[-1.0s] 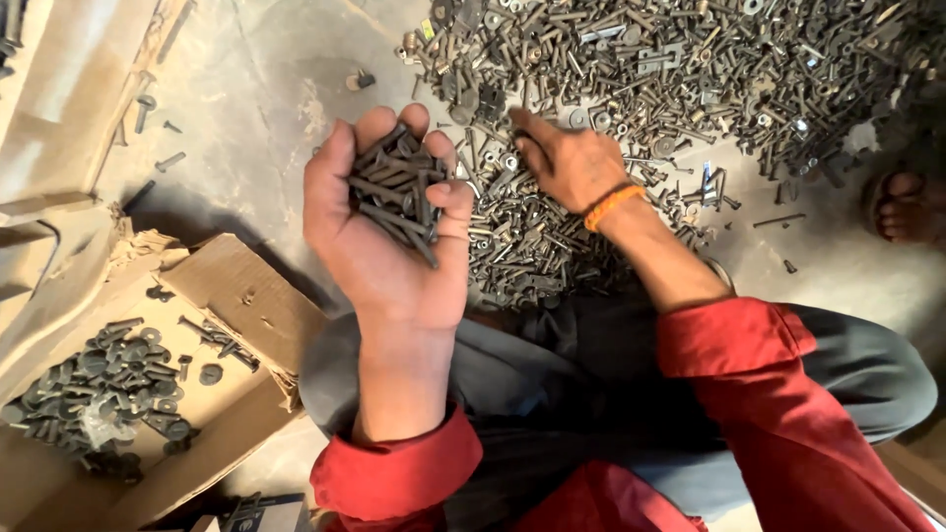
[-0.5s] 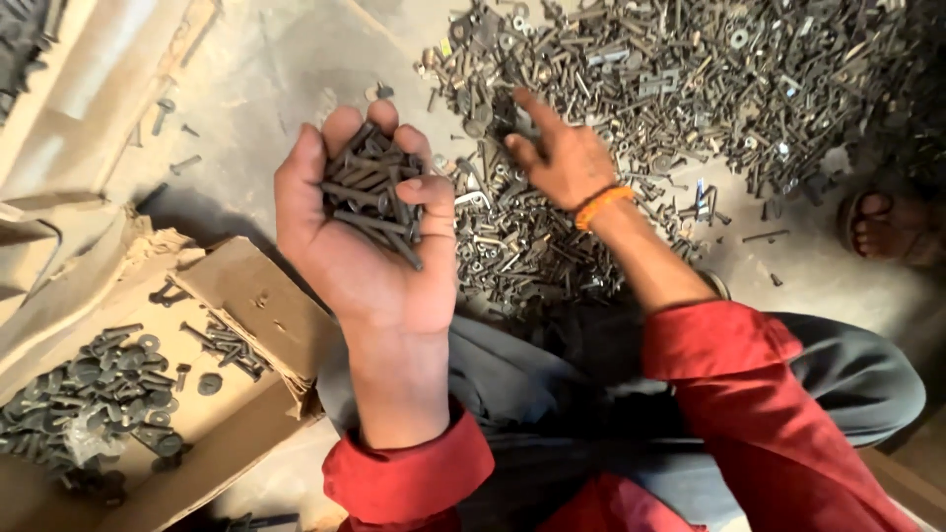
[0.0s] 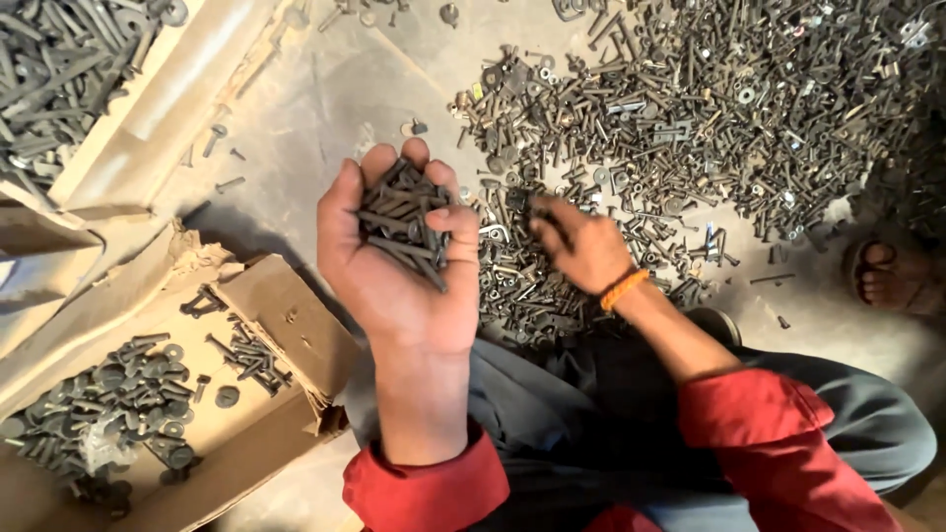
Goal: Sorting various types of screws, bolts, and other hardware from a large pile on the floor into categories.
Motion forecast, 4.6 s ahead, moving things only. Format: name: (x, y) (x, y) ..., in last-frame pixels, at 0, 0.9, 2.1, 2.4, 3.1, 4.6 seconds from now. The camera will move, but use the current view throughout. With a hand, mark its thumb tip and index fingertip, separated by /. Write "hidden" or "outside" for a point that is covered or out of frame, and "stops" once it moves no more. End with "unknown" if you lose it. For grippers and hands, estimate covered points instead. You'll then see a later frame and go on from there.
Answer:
handful of long dark bolts: (404, 217) (395, 218) (393, 201) (389, 196) (380, 201) (533, 190)
left hand: (348, 173)/(375, 160) (338, 181)/(366, 167) (338, 166)/(365, 156) (333, 163)/(362, 151) (321, 160)/(351, 147) (476, 137)/(536, 134)
right hand: (532, 230)/(529, 205) (505, 237)/(493, 206) (509, 214)/(485, 175) (524, 181)/(515, 161) (507, 167)/(517, 152) (685, 240)/(679, 238)

